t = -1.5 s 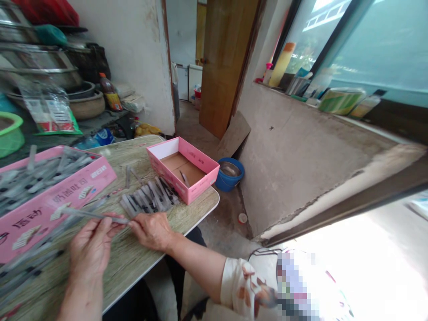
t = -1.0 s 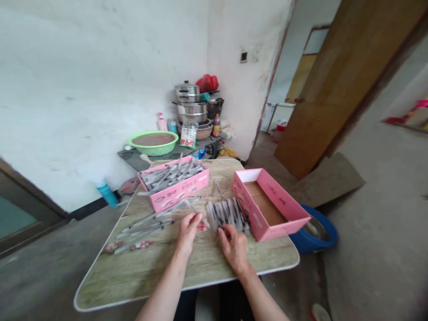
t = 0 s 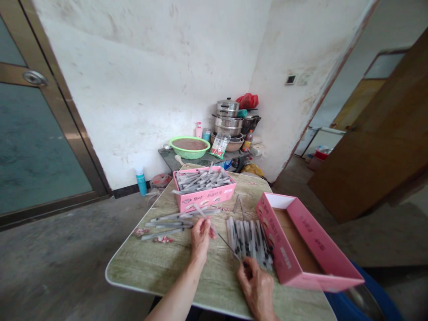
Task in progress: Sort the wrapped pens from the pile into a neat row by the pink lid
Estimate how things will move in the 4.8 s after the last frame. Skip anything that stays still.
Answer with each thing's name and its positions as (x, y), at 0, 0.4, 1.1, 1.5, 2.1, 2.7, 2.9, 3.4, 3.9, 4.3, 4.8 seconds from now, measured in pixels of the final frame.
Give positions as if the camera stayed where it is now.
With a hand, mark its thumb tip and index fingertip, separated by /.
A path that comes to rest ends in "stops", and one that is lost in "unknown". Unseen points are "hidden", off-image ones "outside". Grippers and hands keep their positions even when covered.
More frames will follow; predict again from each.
translucent wrapped pen: (205, 218) (219, 227) (225, 238) (225, 238) hidden hidden hidden hidden hidden hidden hidden
translucent wrapped pen: (160, 234) (160, 234) (160, 234) (159, 234) (217, 236) (230, 230) (226, 234) (222, 229) stops
left hand: (211, 220)/(212, 219) (225, 231)/(222, 225) (215, 235)/(216, 225) (173, 234)/(175, 232) (224, 244)/(229, 244) (223, 227)/(225, 228) (227, 233)/(229, 234) (227, 233)/(227, 236) stops
right hand: (242, 264)/(243, 266) (253, 258)/(253, 261) (240, 250)/(243, 246) (240, 251)/(241, 246) (235, 253)/(232, 248) (238, 253)/(235, 251) (234, 255)/(230, 253) (233, 253)/(230, 251) (233, 252)/(231, 248) (232, 252)/(231, 250) (233, 253)/(231, 252)

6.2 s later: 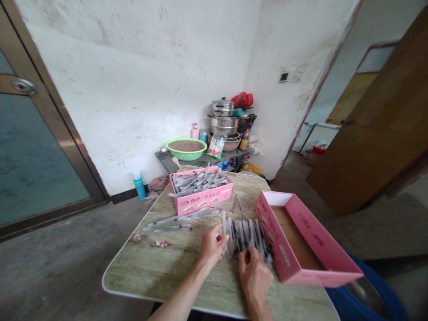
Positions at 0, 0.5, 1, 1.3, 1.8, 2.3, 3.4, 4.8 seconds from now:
translucent wrapped pen: (225, 228) (229, 235) (224, 238) (224, 238) (224, 238) hidden hidden hidden
translucent wrapped pen: (173, 228) (173, 228) (173, 228) (170, 230) (177, 236) (213, 238) (225, 233) (222, 228)
left hand: (228, 234)/(224, 226) (237, 240)/(236, 230) (220, 235)/(223, 227) (186, 234)/(190, 230) (190, 240)/(195, 239) (223, 247)/(231, 250) (227, 234)/(229, 233) (227, 233)/(227, 236)
right hand: (248, 251)/(247, 256) (245, 249)/(245, 249) (243, 249)/(245, 246) (242, 250)/(244, 247) (240, 251)/(241, 247) (233, 255)/(229, 250) (238, 253)/(235, 245) (234, 251)/(233, 248)

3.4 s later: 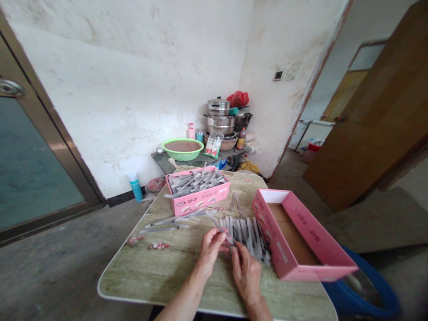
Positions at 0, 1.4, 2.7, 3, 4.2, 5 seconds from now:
translucent wrapped pen: (223, 232) (219, 228) (219, 228) (215, 227) (202, 225) (228, 231)
left hand: (225, 233)/(227, 232) (225, 232)/(225, 235) (224, 231)/(224, 235) (222, 230)/(222, 232) (208, 225)/(209, 228) (239, 238)/(235, 233)
right hand: (236, 252)/(233, 244) (232, 250)/(231, 246) (232, 252)/(229, 249) (232, 253)/(231, 252) (237, 263)/(236, 265) (244, 248)/(246, 252)

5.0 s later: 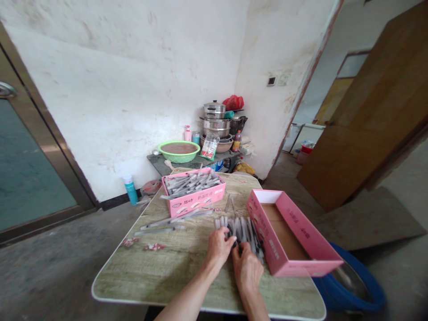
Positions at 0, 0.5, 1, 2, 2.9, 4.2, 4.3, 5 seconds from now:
translucent wrapped pen: (154, 230) (154, 230) (154, 230) (154, 232) (215, 251) (218, 232) stops
left hand: (233, 237)/(230, 233) (226, 238)/(228, 232) (218, 242)/(220, 234) (166, 236)/(170, 231) (222, 253)/(228, 255) (222, 238)/(224, 242) stops
right hand: (239, 247)/(240, 251) (240, 251)/(240, 249) (238, 260)/(238, 258) (237, 259)/(239, 258) (233, 255)/(229, 265) (229, 259)/(225, 258) stops

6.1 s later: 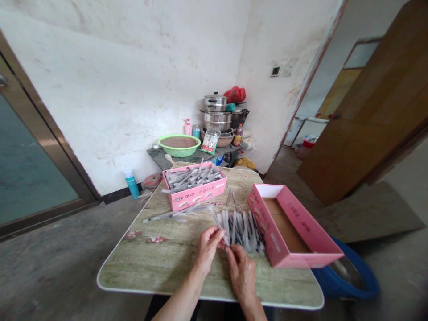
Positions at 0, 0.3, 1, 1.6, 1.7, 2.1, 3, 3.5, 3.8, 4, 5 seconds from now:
translucent wrapped pen: (219, 226) (217, 226) (213, 225) (203, 220) (216, 222) (226, 227) (220, 230) (220, 230) hidden hidden hidden
translucent wrapped pen: hidden hidden (189, 210) (189, 210) (189, 210) (189, 210) (185, 209) (191, 211) (212, 216) (218, 222) (219, 227)
left hand: (223, 230)/(225, 234) (223, 229)/(224, 233) (219, 228)/(221, 231) (213, 221)/(212, 227) (224, 224)/(221, 231) (232, 231)/(229, 222) (179, 216)/(183, 209) (186, 222)/(189, 220) (212, 225)/(214, 223) (219, 231)/(223, 229) (222, 236)/(224, 236)
right hand: (229, 249)/(227, 249) (230, 250)/(227, 250) (231, 251)/(231, 250) (249, 269)/(249, 271) (252, 261)/(252, 263) (243, 243)/(243, 244) (236, 253)/(237, 250) (236, 251)/(237, 249) (236, 250)/(237, 249) (237, 252)/(235, 249) (227, 251)/(224, 250)

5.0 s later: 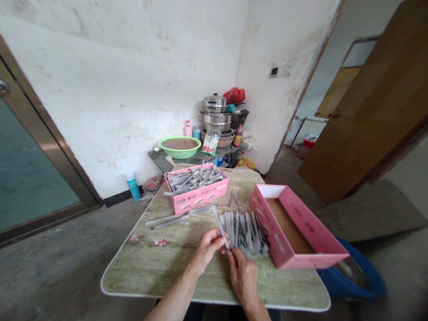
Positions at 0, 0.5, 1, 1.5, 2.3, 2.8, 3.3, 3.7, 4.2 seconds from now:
translucent wrapped pen: (222, 229) (222, 230) (218, 228) (219, 229) (206, 222) (231, 224) (230, 229) stops
left hand: (225, 238)/(228, 238) (225, 238)/(228, 238) (224, 236)/(225, 235) (224, 237)/(225, 236) (214, 227)/(213, 227) (241, 233)/(236, 232) (237, 234)/(236, 228) (228, 230)/(229, 224) (188, 221)/(193, 212)
right hand: (231, 253)/(227, 252) (230, 253)/(229, 250) (232, 255)/(231, 256) (233, 256)/(230, 256) (239, 269)/(237, 274) (253, 248)/(252, 253) (250, 249)/(248, 250) (246, 254)/(243, 251) (245, 253)/(244, 251)

